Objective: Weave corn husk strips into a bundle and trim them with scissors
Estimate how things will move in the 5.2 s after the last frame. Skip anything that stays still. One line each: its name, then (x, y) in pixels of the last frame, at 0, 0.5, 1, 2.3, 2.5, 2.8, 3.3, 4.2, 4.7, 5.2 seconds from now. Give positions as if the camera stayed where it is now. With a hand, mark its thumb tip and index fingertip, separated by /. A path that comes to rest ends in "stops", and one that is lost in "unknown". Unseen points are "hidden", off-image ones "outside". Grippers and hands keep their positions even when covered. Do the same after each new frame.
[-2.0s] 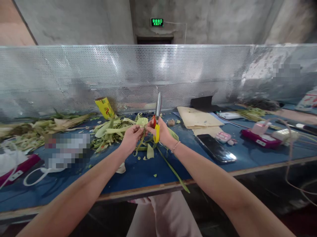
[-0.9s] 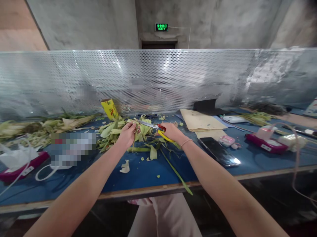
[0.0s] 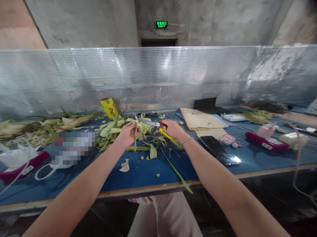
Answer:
red and yellow handled scissors: (159, 126) (159, 126) (160, 127) (158, 130) (158, 130) (158, 129) (160, 130) (161, 129) (167, 126) (161, 126)
left hand: (136, 123)/(135, 123) (136, 122)/(136, 122) (136, 122)/(136, 122) (142, 127)/(141, 123) (142, 127)/(141, 124) (141, 126)/(140, 126) (142, 127)/(141, 126) (144, 128)/(141, 126) (142, 125)/(141, 124) (135, 120)/(138, 125)
right hand: (157, 131)/(161, 127) (159, 129)/(162, 128) (163, 130)/(164, 130) (156, 134)/(162, 131) (156, 134)/(163, 132) (156, 134)/(164, 133) (160, 133)/(166, 133) (163, 133)/(167, 135) (170, 130)/(172, 128) (163, 130)/(167, 127)

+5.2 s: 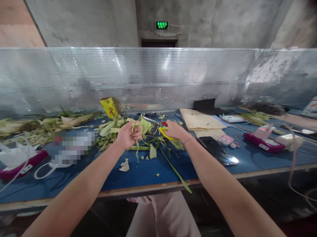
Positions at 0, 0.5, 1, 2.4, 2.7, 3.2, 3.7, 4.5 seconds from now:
red and yellow handled scissors: (160, 126) (157, 126) (156, 128) (169, 124) (176, 136) stops
small woven corn husk bundle: (136, 128) (135, 130) (134, 131) (137, 130) (142, 129) (143, 132) (144, 130) (148, 129)
left hand: (135, 120)/(137, 125) (134, 122)/(139, 126) (134, 124)/(145, 122) (136, 125)/(142, 123) (146, 131)/(144, 125) (148, 128)/(142, 126) (144, 125)/(142, 127) (148, 129)/(146, 128)
right hand: (163, 130)/(166, 127) (159, 131)/(161, 124) (160, 133)/(160, 126) (169, 126)/(173, 128) (164, 122)/(164, 124) (144, 136)/(147, 137) (146, 133)/(149, 134) (148, 129)/(150, 127)

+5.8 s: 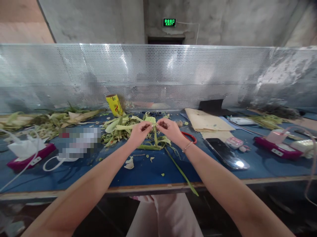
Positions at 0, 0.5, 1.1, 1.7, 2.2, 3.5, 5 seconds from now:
red and yellow handled scissors: (184, 135) (184, 135) (179, 133) (177, 133) (167, 119) (158, 128) (164, 124)
small woven corn husk bundle: (154, 126) (154, 126) (142, 124) (143, 124) (142, 123) (140, 124) (143, 125)
left hand: (153, 127)/(153, 127) (152, 126)/(151, 126) (145, 120)/(142, 121) (142, 120)/(142, 121) (143, 120)/(140, 122) stops

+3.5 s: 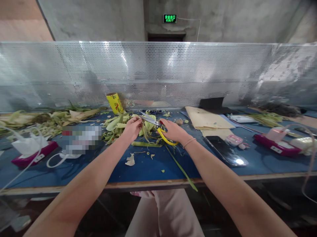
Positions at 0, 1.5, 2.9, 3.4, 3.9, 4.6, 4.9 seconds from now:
red and yellow handled scissors: (158, 126) (164, 122) (158, 127) (159, 127) (161, 127) stops
left hand: (143, 119)/(141, 120) (145, 120)/(143, 119) (141, 119)/(137, 117) stops
right hand: (157, 132)/(159, 123) (163, 126)/(164, 122) (155, 132)/(157, 127) (157, 132)/(159, 126) (158, 132)/(159, 126) (160, 131)/(161, 128) (161, 131)/(162, 127)

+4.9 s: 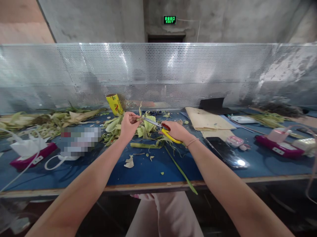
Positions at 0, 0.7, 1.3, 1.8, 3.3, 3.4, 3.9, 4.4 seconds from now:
red and yellow handled scissors: (162, 128) (164, 127) (164, 128) (164, 128) (166, 127) (166, 127) (167, 125) (170, 130)
left hand: (142, 121)/(134, 117) (143, 121)/(135, 118) (142, 120)/(138, 119) (142, 121)/(138, 118) (144, 122)/(140, 119) (144, 122)/(140, 119) stops
right hand: (160, 132)/(162, 128) (165, 129)/(165, 128) (162, 133)/(163, 127) (162, 132)/(164, 126) (169, 131)/(167, 129) (169, 131)/(167, 129) (169, 128)/(167, 124) (172, 131)/(174, 130)

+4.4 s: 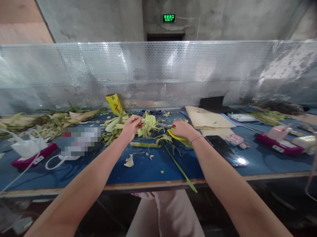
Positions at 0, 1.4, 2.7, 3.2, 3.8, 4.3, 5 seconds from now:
red and yellow handled scissors: (169, 129) (176, 134) (171, 133) (169, 128) (160, 121) (156, 124) (156, 124)
small woven corn husk bundle: (141, 122) (152, 124) (145, 123) (140, 122) stops
left hand: (143, 119)/(141, 120) (152, 126)/(149, 123) (147, 122)/(145, 118) (138, 119)/(138, 117) (135, 117)/(134, 116) (135, 118)/(135, 116) (137, 119)/(137, 118)
right hand: (172, 130)/(174, 129) (156, 126)/(153, 123) (172, 129)/(172, 129) (169, 132)/(174, 131) (161, 127)/(164, 119) (156, 133)/(162, 123) (159, 131)/(161, 125)

